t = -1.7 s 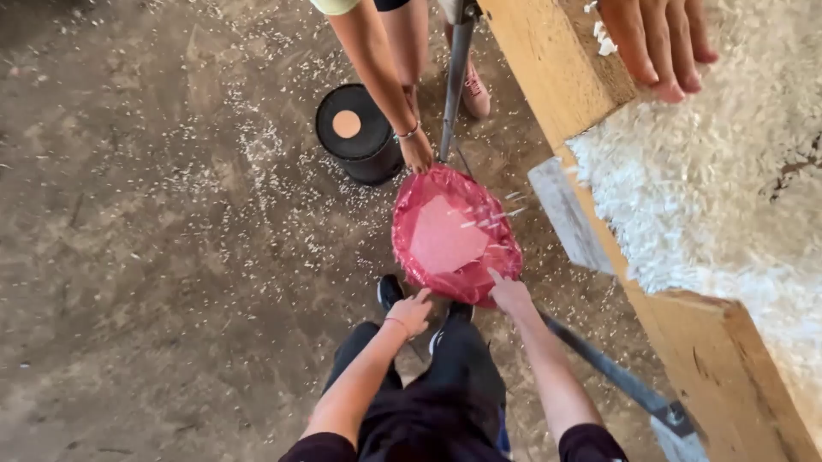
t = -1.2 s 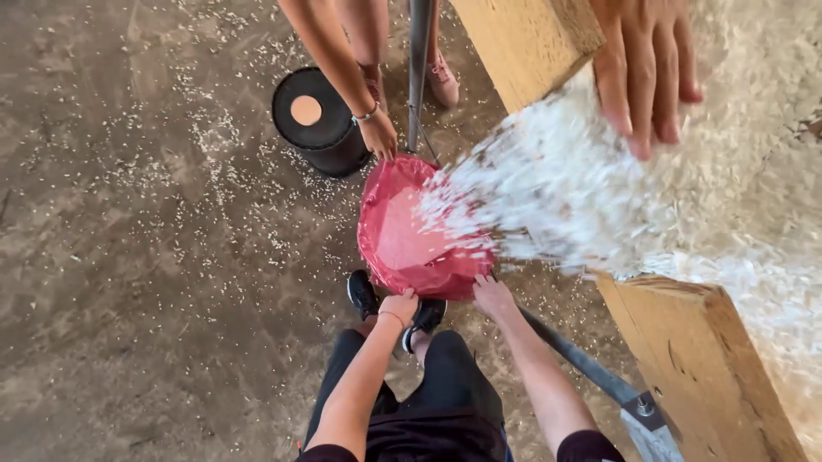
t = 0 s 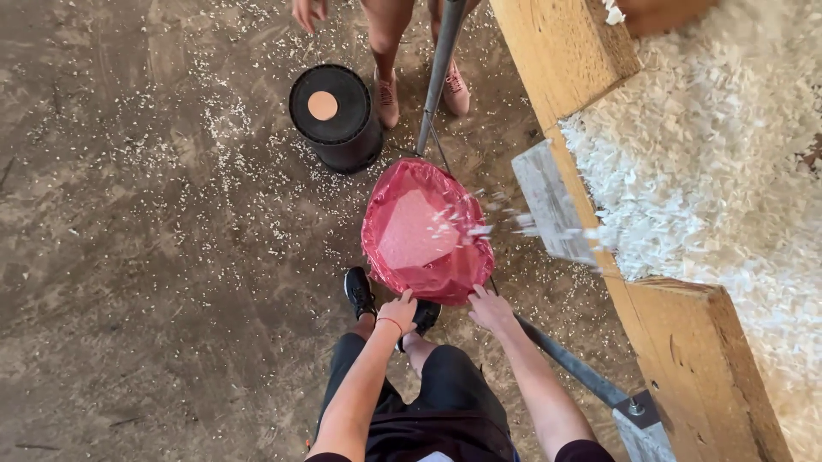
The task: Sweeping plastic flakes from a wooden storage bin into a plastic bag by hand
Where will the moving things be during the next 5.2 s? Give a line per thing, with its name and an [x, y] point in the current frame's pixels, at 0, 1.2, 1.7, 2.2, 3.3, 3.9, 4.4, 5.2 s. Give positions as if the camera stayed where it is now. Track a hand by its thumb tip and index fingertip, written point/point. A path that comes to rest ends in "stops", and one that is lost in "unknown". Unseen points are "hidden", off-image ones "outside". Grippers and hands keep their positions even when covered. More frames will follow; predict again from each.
pile of white plastic flakes: [713, 186] [713, 186] [713, 186] [713, 186] [713, 186] [713, 186] [713, 186] [727, 205]
left hand: [416, 326]/[413, 301] [423, 325]/[413, 302] [412, 327]/[415, 305] [415, 325]/[413, 304] [417, 327]/[415, 309] [423, 318]/[414, 299] [427, 318]/[419, 296] [432, 316]/[421, 296]
right hand: [469, 315]/[470, 298] [466, 311]/[474, 300] [467, 312]/[475, 299] [465, 312]/[474, 297] [467, 312]/[475, 297] [455, 322]/[463, 306] outside [810, 208]/[800, 171]

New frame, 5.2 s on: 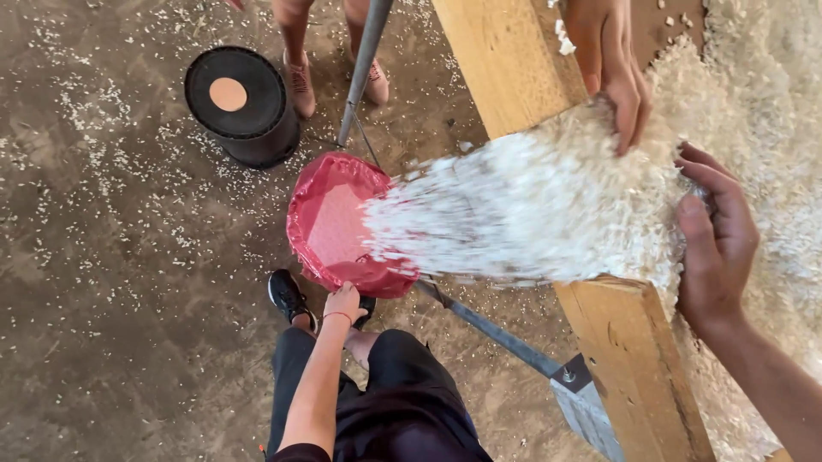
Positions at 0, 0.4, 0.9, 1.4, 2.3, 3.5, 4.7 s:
pile of white plastic flakes: [636, 199] [642, 201] [620, 192] [627, 206] [588, 213] [567, 206] hidden
right hand: [691, 198]/[682, 167] [728, 166]/[725, 120] [696, 131]/[675, 95] [657, 137]/[640, 106] [644, 155]/[603, 175] [618, 183]/[582, 180] unknown

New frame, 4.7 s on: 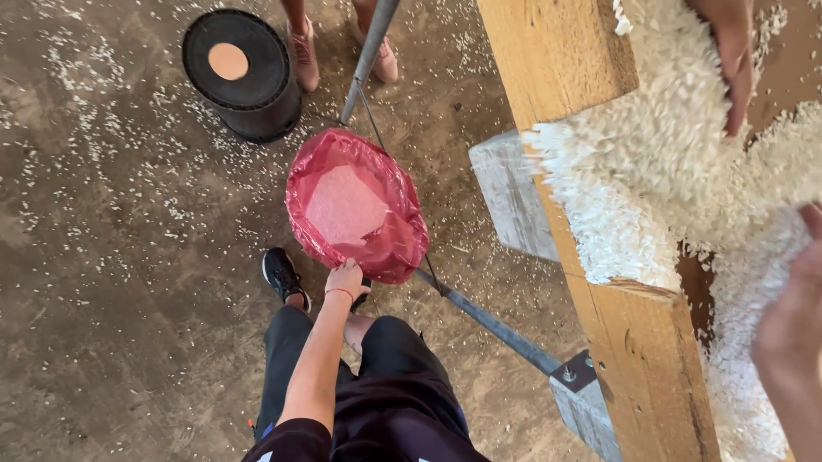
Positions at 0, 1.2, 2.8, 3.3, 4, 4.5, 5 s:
pile of white plastic flakes: hidden [632, 186] [749, 226] [743, 213] [733, 191] [723, 173] [704, 174]

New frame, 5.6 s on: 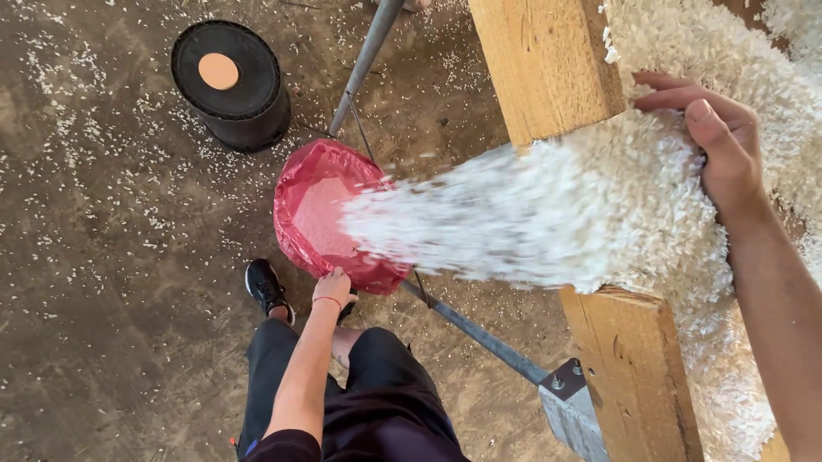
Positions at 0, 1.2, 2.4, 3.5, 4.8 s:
pile of white plastic flakes: [649, 199] [664, 209] [606, 211] [696, 202] [652, 186]
right hand: [687, 105]/[641, 105] [751, 216]/[731, 188] [644, 172]/[624, 155] [772, 232]/[745, 206] [605, 261]/[563, 257]

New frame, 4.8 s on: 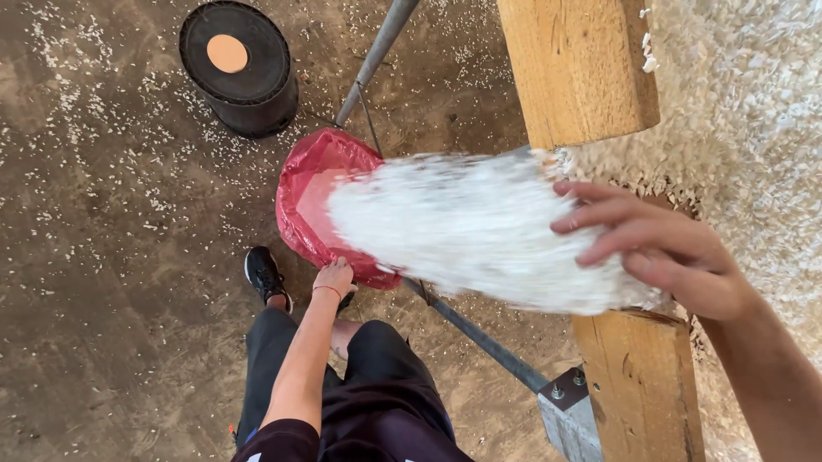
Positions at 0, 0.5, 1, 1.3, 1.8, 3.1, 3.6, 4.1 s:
pile of white plastic flakes: [681, 193] [688, 191] [694, 190] [668, 196] [638, 207] [593, 226] [666, 222] [709, 220]

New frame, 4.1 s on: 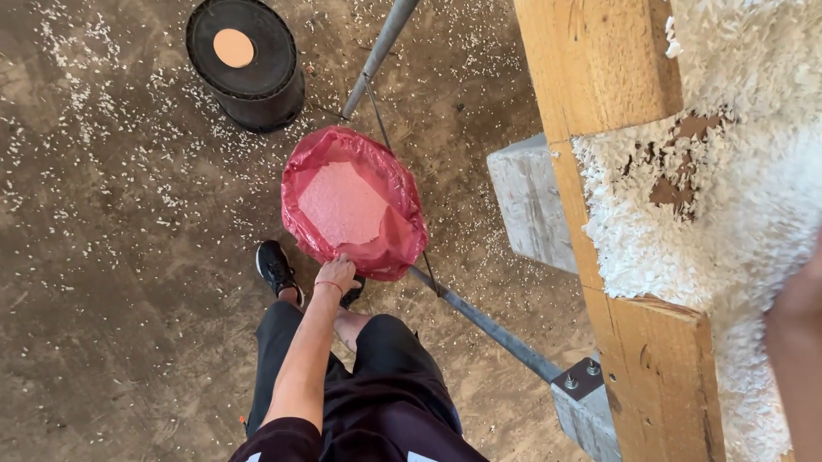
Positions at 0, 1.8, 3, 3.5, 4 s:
pile of white plastic flakes: [726, 212] [708, 195] [623, 216] [660, 197] [689, 182]
right hand: outside/[821, 192] [795, 75]/[791, 115] [626, 227]/[603, 207] unknown

